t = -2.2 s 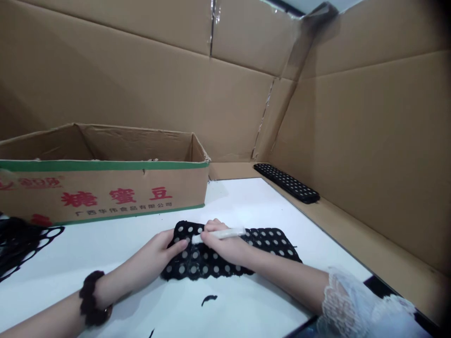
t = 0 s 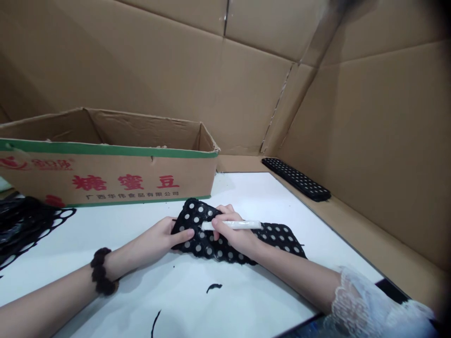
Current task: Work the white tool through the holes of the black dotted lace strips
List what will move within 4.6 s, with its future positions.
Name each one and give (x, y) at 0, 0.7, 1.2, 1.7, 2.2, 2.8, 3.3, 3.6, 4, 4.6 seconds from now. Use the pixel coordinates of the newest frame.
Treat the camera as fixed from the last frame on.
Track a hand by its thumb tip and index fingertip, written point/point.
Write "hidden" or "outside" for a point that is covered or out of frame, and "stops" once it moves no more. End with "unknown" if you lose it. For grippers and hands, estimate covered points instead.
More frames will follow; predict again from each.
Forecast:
white pen-like tool: (231, 225) (230, 222) (222, 229) (229, 223) (232, 220) (224, 229) (228, 222) stops
black dotted lace strip: (236, 238) (236, 235) (245, 237) stops
left hand: (195, 233)/(184, 243) (196, 230)/(189, 247) (198, 234)/(191, 245) (195, 227)/(190, 241) (196, 225)/(190, 240) (198, 230)/(197, 239) (196, 225)/(195, 238) (199, 228)/(198, 238) (196, 224)/(194, 237) (197, 228)/(192, 240)
right hand: (212, 218)/(217, 239) (211, 219)/(215, 239) (204, 222)/(210, 236) (211, 217)/(213, 239) (214, 217)/(216, 236) (204, 224)/(211, 239) (209, 220)/(211, 237) stops

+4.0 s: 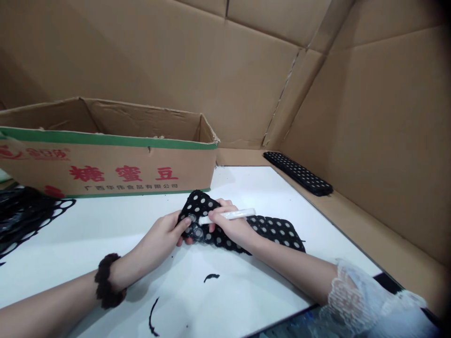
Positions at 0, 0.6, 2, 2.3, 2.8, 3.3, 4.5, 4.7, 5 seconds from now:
white pen-like tool: (227, 216) (225, 217) (220, 215) (219, 217) (214, 216) (220, 211) (217, 220) (213, 225) (218, 218)
left hand: (194, 216)/(193, 229) (195, 220)/(191, 232) (188, 225)/(183, 240) (186, 225)/(185, 236) (188, 225)/(177, 243) (186, 216)/(181, 232) (184, 221)/(178, 233) (187, 222)/(179, 234) (184, 217)/(175, 230)
right hand: (209, 212)/(210, 229) (207, 212)/(212, 228) (202, 212)/(207, 227) (199, 213)/(205, 227) (195, 217)/(202, 228) (204, 210)/(206, 225) (197, 215)/(201, 232) (195, 217)/(202, 233) (201, 210)/(204, 228)

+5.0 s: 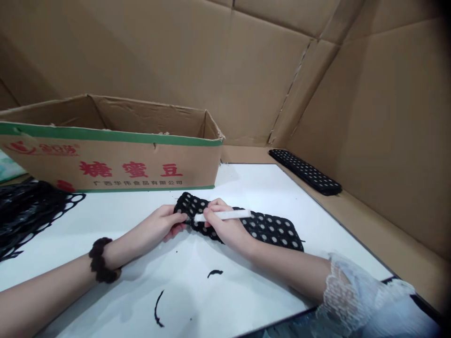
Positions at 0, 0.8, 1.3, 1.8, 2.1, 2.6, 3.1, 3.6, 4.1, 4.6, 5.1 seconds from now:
white pen-like tool: (223, 216) (219, 219) (235, 201) (234, 206) (235, 208) (234, 212) (233, 212) (229, 216) (227, 218) (232, 211) (225, 230)
black dotted lace strip: (237, 225) (237, 224) (234, 227) (233, 232) (233, 232) (230, 235) (228, 240) stops
left hand: (189, 214)/(180, 227) (188, 213)/(179, 227) (183, 218)/(188, 208) (184, 215)/(194, 205) (188, 215)/(196, 208) (183, 211)/(190, 206) (182, 214)/(187, 212) (195, 216)/(186, 226) (194, 215)/(187, 225) (194, 211)/(189, 224) (194, 218)/(185, 228)
right hand: (205, 208)/(208, 226) (200, 214)/(202, 230) (220, 193)/(218, 209) (216, 196)/(207, 203) (216, 199)/(207, 205) (214, 203)/(204, 210) (214, 206)/(204, 216) (210, 208)/(201, 214) (208, 209)/(214, 224) (214, 204)/(217, 221) (203, 218)/(211, 226)

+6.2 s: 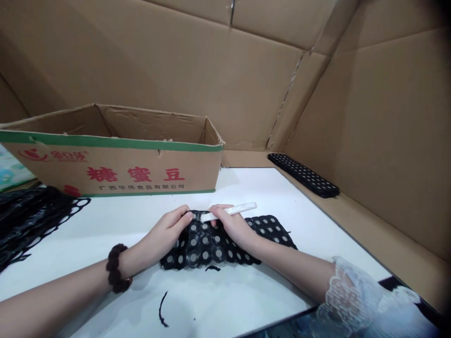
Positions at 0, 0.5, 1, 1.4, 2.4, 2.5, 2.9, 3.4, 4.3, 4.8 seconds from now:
white pen-like tool: (229, 211) (228, 211) (228, 210) (224, 220) (226, 212) (226, 211) (224, 221) (228, 214) stops
right hand: (212, 207)/(215, 225) (210, 208)/(215, 224) (211, 208)/(215, 225) (207, 210)/(211, 228) (211, 209)/(215, 225) (211, 208)/(215, 225) (205, 212)/(210, 228) (212, 206)/(216, 224) stops

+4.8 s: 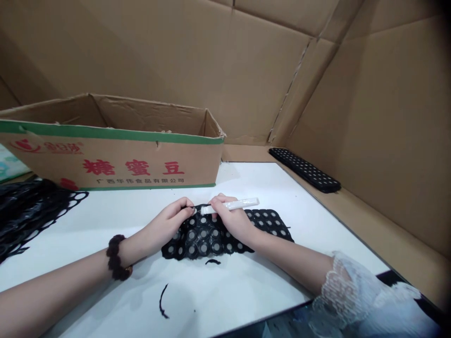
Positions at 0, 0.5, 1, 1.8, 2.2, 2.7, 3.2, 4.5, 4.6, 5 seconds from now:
white pen-like tool: (230, 206) (233, 207) (235, 209) (231, 211) (230, 207) (232, 206) (232, 207) (228, 215) (230, 208) (230, 206)
black dotted lace strip: (226, 232) (227, 228) (228, 228) (230, 224) stops
left hand: (194, 207)/(194, 216) (191, 200)/(192, 191) (199, 214)/(205, 208) (195, 209)/(193, 212) (195, 210)/(192, 213) (194, 211)/(201, 203) (193, 211)/(198, 206) (197, 210)/(195, 209) (198, 207)/(195, 206) (197, 206)/(197, 205)

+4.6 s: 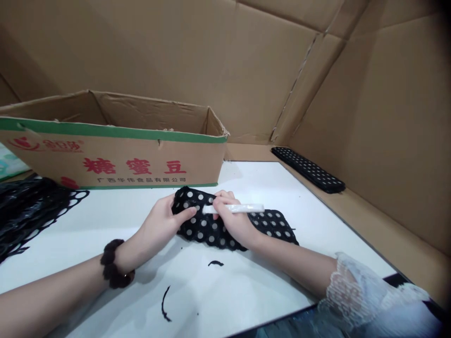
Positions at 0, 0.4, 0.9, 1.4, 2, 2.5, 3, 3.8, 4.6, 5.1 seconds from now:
white pen-like tool: (233, 208) (233, 206) (226, 212) (228, 205) (230, 206) (226, 208) (223, 217) (237, 201) (236, 205) (226, 214)
black dotted lace strip: (233, 224) (234, 224) (233, 225) (229, 222) (230, 222) (231, 223) (234, 222) (230, 219) (233, 218) (232, 214)
left hand: (200, 207)/(197, 206) (200, 206)/(199, 205) (194, 207)/(190, 208) (195, 206)/(194, 207) (195, 205)/(193, 206) (193, 205)/(189, 206) (196, 209)/(191, 210) (196, 207)/(199, 203) (198, 209)/(198, 192) (197, 210)/(196, 195)
right hand: (215, 200)/(217, 219) (215, 200)/(216, 220) (209, 201)/(210, 221) (213, 199)/(212, 218) (214, 202)/(212, 218) (210, 199)/(209, 220) (203, 204)/(205, 220) (222, 192)/(222, 209) (215, 198)/(215, 216) (204, 206)/(208, 216)

